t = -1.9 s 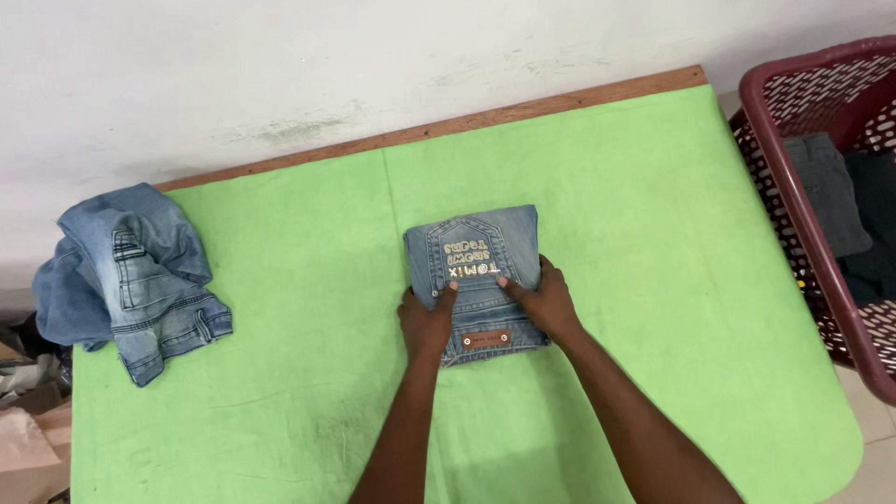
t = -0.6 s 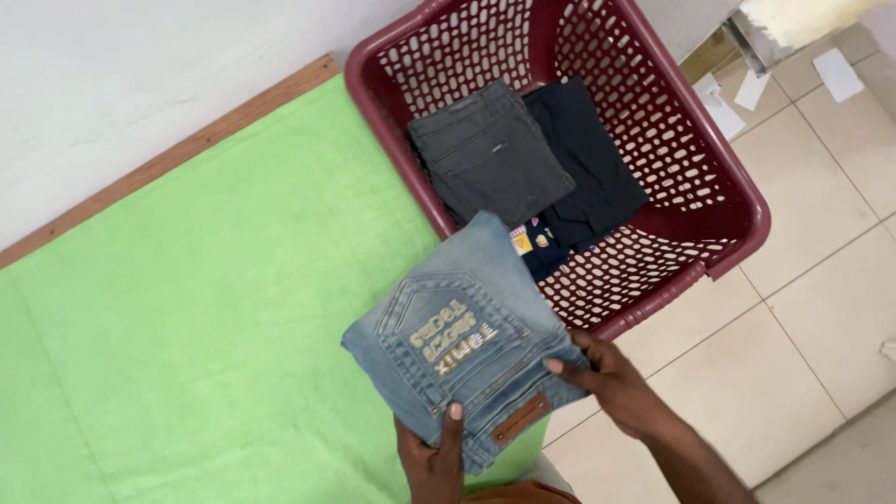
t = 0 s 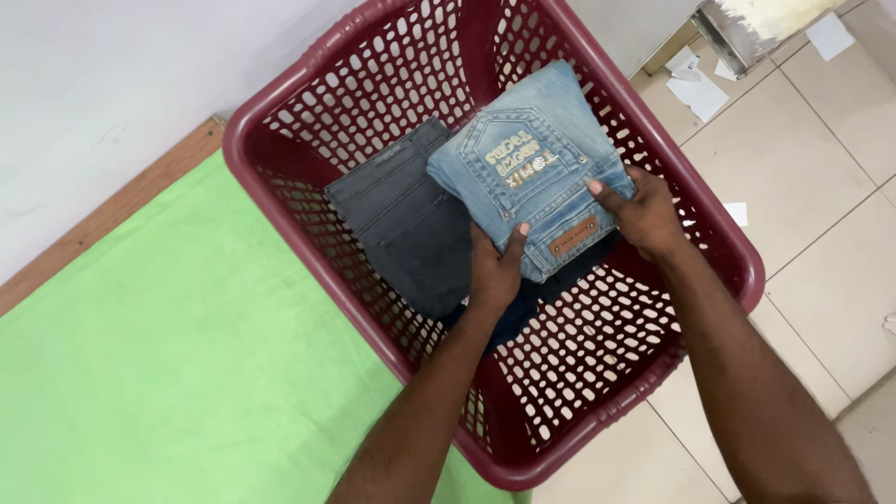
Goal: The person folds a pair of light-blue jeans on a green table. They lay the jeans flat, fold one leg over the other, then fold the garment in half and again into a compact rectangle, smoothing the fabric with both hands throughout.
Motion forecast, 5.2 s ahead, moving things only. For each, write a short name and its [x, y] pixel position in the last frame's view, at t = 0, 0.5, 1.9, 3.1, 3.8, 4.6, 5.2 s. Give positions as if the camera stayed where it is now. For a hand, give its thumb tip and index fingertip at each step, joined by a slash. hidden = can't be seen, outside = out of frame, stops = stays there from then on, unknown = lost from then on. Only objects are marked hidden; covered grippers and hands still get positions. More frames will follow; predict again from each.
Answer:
folded jeans with embroidered lettering: [532, 171] [513, 155] [423, 320] stops
green table cloth: [140, 399] [140, 399] [140, 399] [153, 449] [165, 432] [179, 500] [179, 500]
left hand: [524, 224]/[486, 204] [512, 206]/[444, 187] outside outside outside outside outside
right hand: [592, 185]/[593, 181] [556, 176]/[591, 136] [300, 464]/[318, 408] [204, 177]/[212, 165] [222, 138]/[227, 123] [127, 486]/[137, 429] outside/[226, 480]

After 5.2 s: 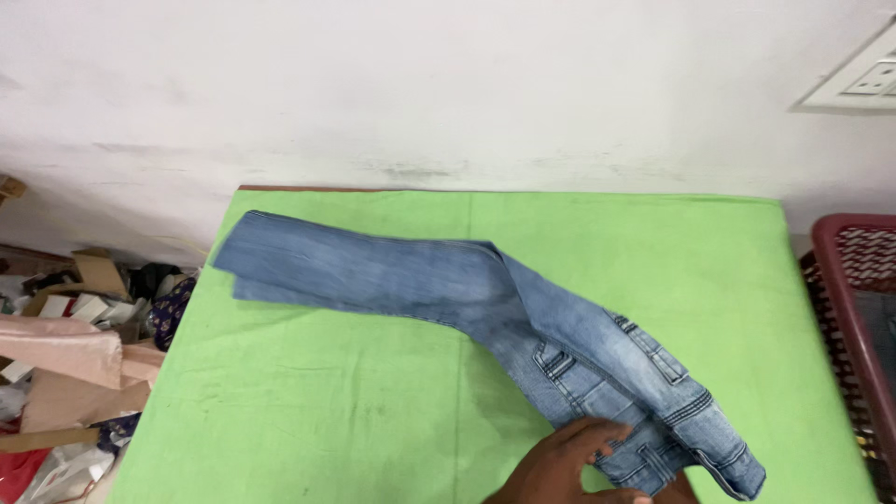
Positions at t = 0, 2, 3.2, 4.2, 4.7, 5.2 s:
light-blue jeans with zigzag pocket stitching: [511, 315] [638, 288] [488, 396] [471, 298] [499, 291] [503, 273]
left hand: [627, 491]/[605, 426] [420, 360]/[431, 315] [307, 427]/[262, 420] [325, 304]/[282, 310] [324, 268]/[314, 270] [485, 291]/[462, 253]

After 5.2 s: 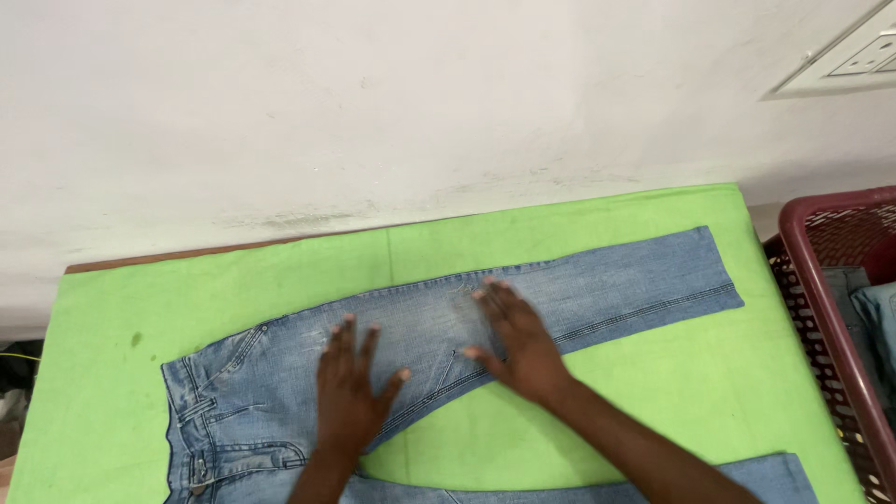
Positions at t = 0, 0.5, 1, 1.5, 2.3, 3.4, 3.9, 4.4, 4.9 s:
left hand: [392, 373]/[355, 329] [220, 396]/[182, 367] [391, 345]/[373, 299] [315, 337]/[297, 297] [306, 348]/[288, 308] [293, 345]/[274, 303] [303, 344]/[285, 302] stops
right hand: [475, 351]/[488, 293] [665, 286]/[699, 249] [472, 339]/[484, 278] [653, 234]/[690, 199] [609, 289]/[647, 246] [597, 256]/[637, 219] [324, 434]/[339, 356] [638, 273]/[682, 247] [365, 351]/[407, 292]

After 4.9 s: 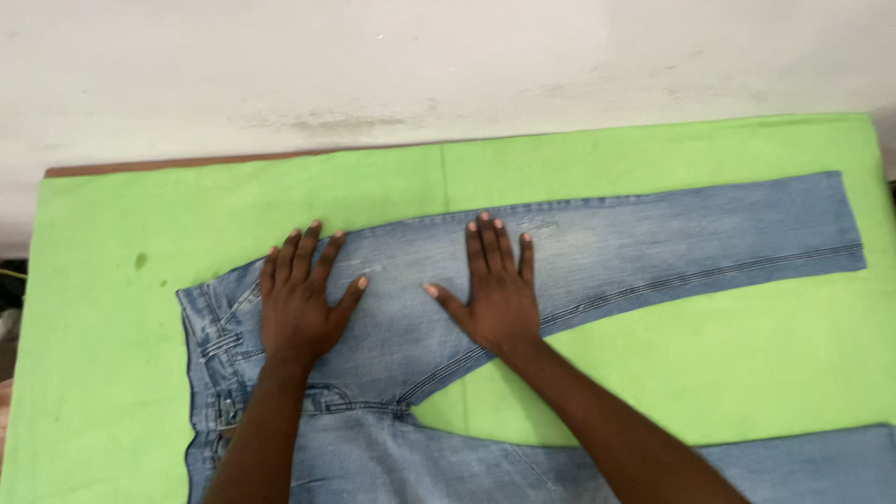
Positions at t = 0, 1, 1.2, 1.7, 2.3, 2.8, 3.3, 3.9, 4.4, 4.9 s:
light-blue jeans with zigzag pocket stitching: [448, 301] [448, 301] [467, 315] [466, 298] [474, 279] [475, 426] [475, 426] [470, 412] [479, 438] [449, 280]
left hand: [362, 281]/[335, 233] [225, 360]/[200, 322] [244, 436]/[216, 427] [243, 437]/[226, 431] [238, 442]/[225, 428] [315, 462]/[277, 433] outside outside/[412, 496] [333, 500]/[330, 489] [264, 300]/[238, 256]
right hand: [428, 288]/[477, 222] [443, 293]/[479, 241] [442, 290]/[477, 241] [439, 280]/[464, 242] outside/[295, 433] outside/[735, 453] [822, 447]/[883, 410] [851, 457]/[863, 460] outside [836, 210]/[829, 152]

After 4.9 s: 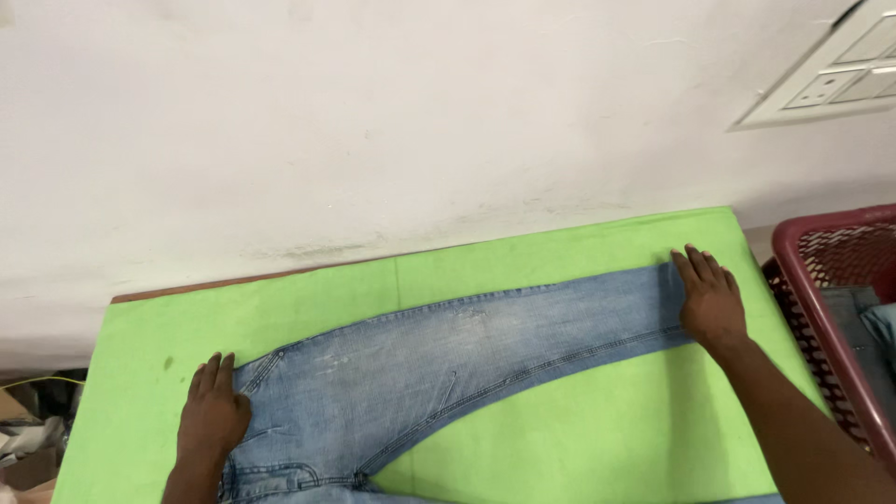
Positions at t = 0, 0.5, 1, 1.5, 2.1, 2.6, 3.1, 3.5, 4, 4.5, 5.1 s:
light-blue jeans with zigzag pocket stitching: [420, 371] [424, 392] outside outside outside outside outside outside outside stops
left hand: [245, 391]/[229, 356] [209, 446]/[213, 431] outside outside outside outside/[371, 494] [398, 478]/[397, 475] [398, 481]/[391, 454] outside outside outside
right hand: [696, 296]/[677, 253] [737, 319]/[728, 307] outside outside outside [730, 501]/[726, 479] [736, 500]/[736, 484] [743, 496]/[740, 485] outside/[632, 482] outside/[617, 484] outside/[791, 471]

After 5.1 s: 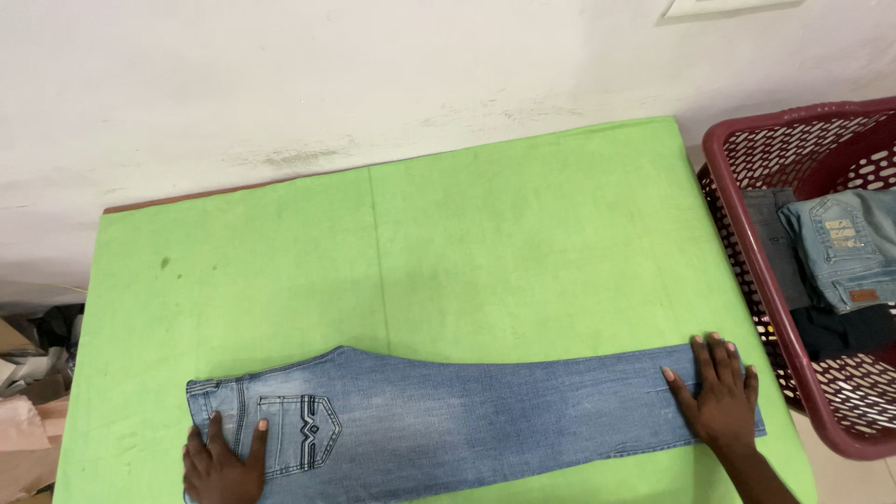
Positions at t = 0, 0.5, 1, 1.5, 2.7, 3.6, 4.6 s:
light-blue jeans with zigzag pocket stitching: [462, 426] [462, 428] [443, 414] [411, 349] [427, 331] [427, 331] [398, 334]
left hand: [267, 423]/[217, 408] [223, 421]/[190, 445] [177, 424]/[150, 450] [146, 358]/[128, 383] [406, 338]/[372, 310] [390, 331]/[370, 312] [198, 380]/[176, 377]
right hand: [671, 377]/[704, 340] [702, 376]/[734, 361] [717, 324]/[716, 339] [687, 284]/[692, 295] [661, 274]/[686, 249] [676, 281]/[704, 272] [596, 336]/[634, 346]

